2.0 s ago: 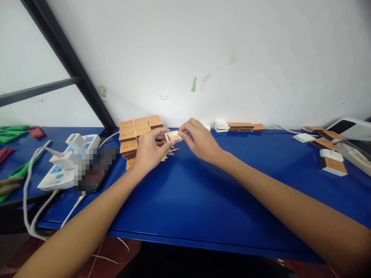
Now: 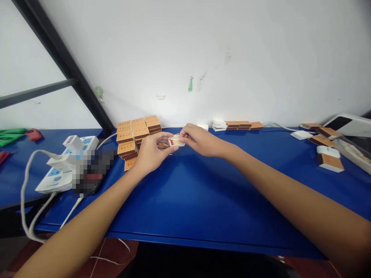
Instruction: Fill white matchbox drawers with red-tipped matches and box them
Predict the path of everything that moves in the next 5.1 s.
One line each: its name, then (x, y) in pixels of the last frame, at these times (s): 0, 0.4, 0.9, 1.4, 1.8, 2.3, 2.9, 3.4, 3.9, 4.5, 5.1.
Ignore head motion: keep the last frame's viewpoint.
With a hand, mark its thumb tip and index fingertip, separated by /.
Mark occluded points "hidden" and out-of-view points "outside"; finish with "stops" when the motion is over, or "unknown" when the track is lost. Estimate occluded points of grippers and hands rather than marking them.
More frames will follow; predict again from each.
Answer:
white matchbox drawer: (176, 141) (175, 141) (174, 143) (170, 133) (170, 134) (171, 134) (171, 138) (175, 139) (169, 133) stops
red-tipped match: hidden hidden hidden hidden (177, 144) (178, 145) (182, 129) (175, 137) hidden hidden hidden
left hand: (179, 148)/(176, 137) (179, 148)/(175, 138) (184, 150)/(179, 141) (176, 139)/(168, 129) (176, 139)/(168, 129) (178, 139)/(169, 130) (177, 144)/(170, 135) (179, 146)/(173, 135) (176, 139)/(168, 129) stops
right hand: (181, 139)/(182, 142) (180, 140)/(181, 142) (174, 145)/(178, 144) (183, 143)/(177, 141) (181, 144)/(179, 144) (183, 143)/(182, 144) (187, 131)/(187, 132) (181, 135)/(180, 137) (183, 142)/(178, 142) (181, 143)/(177, 142) (184, 142)/(185, 144)

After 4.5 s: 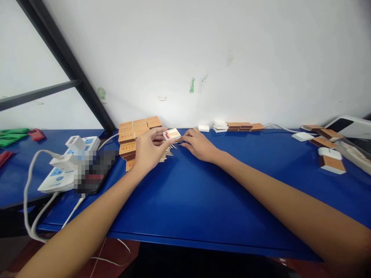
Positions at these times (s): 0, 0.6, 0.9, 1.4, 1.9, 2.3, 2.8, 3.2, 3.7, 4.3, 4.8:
white matchbox drawer: (172, 135) (172, 135) (173, 140) (177, 142) (171, 135) (171, 134) (173, 138) (176, 142) (176, 141) (172, 135) (172, 135)
red-tipped match: (180, 144) (183, 146) (186, 134) (177, 140) hidden hidden hidden hidden hidden hidden hidden
red-tipped match: hidden hidden hidden hidden (175, 147) (174, 147) (186, 131) (176, 139) hidden hidden hidden
left hand: (179, 140)/(169, 130) (178, 141)/(170, 131) (176, 146)/(172, 136) (184, 150)/(178, 140) (177, 140)/(169, 130) (175, 139)/(169, 129) (176, 144)/(171, 134) (180, 148)/(175, 138) (179, 147)/(174, 137) (177, 140)/(169, 130) (178, 141)/(169, 131)
right hand: (182, 144)/(178, 143) (185, 143)/(186, 145) (188, 133)/(189, 136) (179, 141)/(181, 143) (179, 146)/(180, 148) (173, 145)/(175, 147) (190, 134)/(190, 136) (178, 140)/(179, 140) (182, 137)/(182, 138) (184, 142)/(178, 141) (182, 145)/(182, 145)

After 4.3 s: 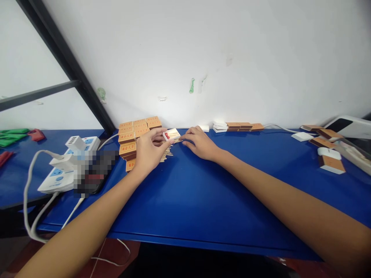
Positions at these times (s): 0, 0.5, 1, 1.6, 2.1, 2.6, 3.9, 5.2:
white matchbox drawer: (172, 135) (172, 136) (172, 136) (174, 140) (176, 142) (173, 137) (170, 130) (172, 133)
left hand: (177, 140)/(169, 131) (178, 141)/(169, 131) (178, 141)/(170, 132) (177, 145)/(172, 136) (179, 148)/(174, 138) (179, 141)/(170, 132) (174, 137)/(166, 126) (177, 140)/(169, 130)
right hand: (184, 142)/(178, 141) (182, 145)/(182, 145) (186, 141)/(187, 144) (186, 144)/(188, 146) (181, 137)/(182, 139) (188, 141)/(188, 141) (165, 163)/(163, 165) (163, 169)/(165, 169)

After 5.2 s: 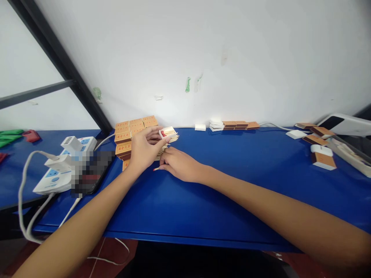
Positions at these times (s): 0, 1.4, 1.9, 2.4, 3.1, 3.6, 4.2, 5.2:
white matchbox drawer: (168, 133) (168, 134) (174, 139) (174, 137) (176, 140) (175, 139) (168, 132) (168, 133)
red-tipped match: (158, 168) (164, 165) (175, 136) hidden hidden hidden hidden hidden
left hand: (173, 139)/(165, 129) (174, 139)/(166, 130) (177, 145)/(171, 134) (178, 145)/(171, 134) (180, 148)/(175, 136) (179, 146)/(173, 135) (174, 139)/(167, 129) (173, 140)/(166, 129)
right hand: (160, 168)/(162, 168) (166, 164)/(169, 166) (179, 133)/(181, 136) (178, 134)/(181, 136) (175, 138)/(180, 140) (178, 131)/(181, 132) (178, 129)/(181, 134) (160, 162)/(160, 163)

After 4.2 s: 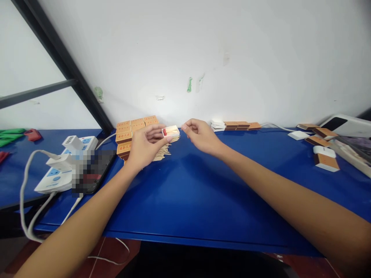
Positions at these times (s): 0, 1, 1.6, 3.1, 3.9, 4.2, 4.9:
white matchbox drawer: (170, 132) (170, 133) (170, 132) (177, 139) (169, 131) (170, 132) (171, 135)
red-tipped match: hidden (156, 163) (157, 163) (177, 136) hidden hidden hidden
red-tipped match: hidden hidden (159, 164) (159, 164) (159, 164) (159, 165) (171, 148)
left hand: (176, 139)/(168, 129) (175, 140)/(167, 129) (175, 140)/(167, 129) (180, 146)/(174, 135) (173, 138)/(165, 126) (175, 138)/(166, 127) (177, 142)/(169, 132)
right hand: (180, 129)/(182, 134) (161, 162)/(161, 163) (160, 164)/(160, 164) (181, 132)/(183, 133) (162, 164)/(157, 164) (162, 164)/(162, 165) (175, 147)/(176, 148)

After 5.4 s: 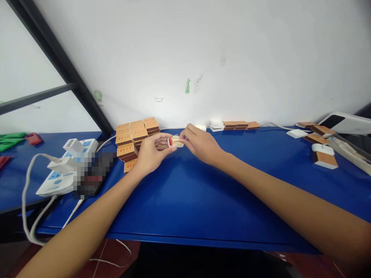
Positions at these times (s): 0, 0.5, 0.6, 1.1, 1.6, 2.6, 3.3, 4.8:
white matchbox drawer: (176, 142) (176, 142) (176, 143) (177, 142) (177, 143) (179, 145) (179, 146) (188, 156)
orange matchbox sleeve: (230, 123) (230, 123) (230, 123) (230, 123) (230, 123) (230, 123) (231, 122) (207, 156)
left hand: (179, 149)/(174, 138) (181, 149)/(175, 138) (181, 149)/(175, 139) (180, 150)/(175, 139) (180, 150)/(176, 140) (181, 150)/(177, 141) (180, 151)/(176, 141) (189, 162)/(187, 152)
right hand: (181, 139)/(181, 140) (182, 138)/(181, 140) (182, 139)/(182, 141) (180, 139)/(181, 141) (180, 140)/(181, 139) (231, 119)/(230, 121) (226, 127)/(232, 124) (208, 166)/(203, 156)

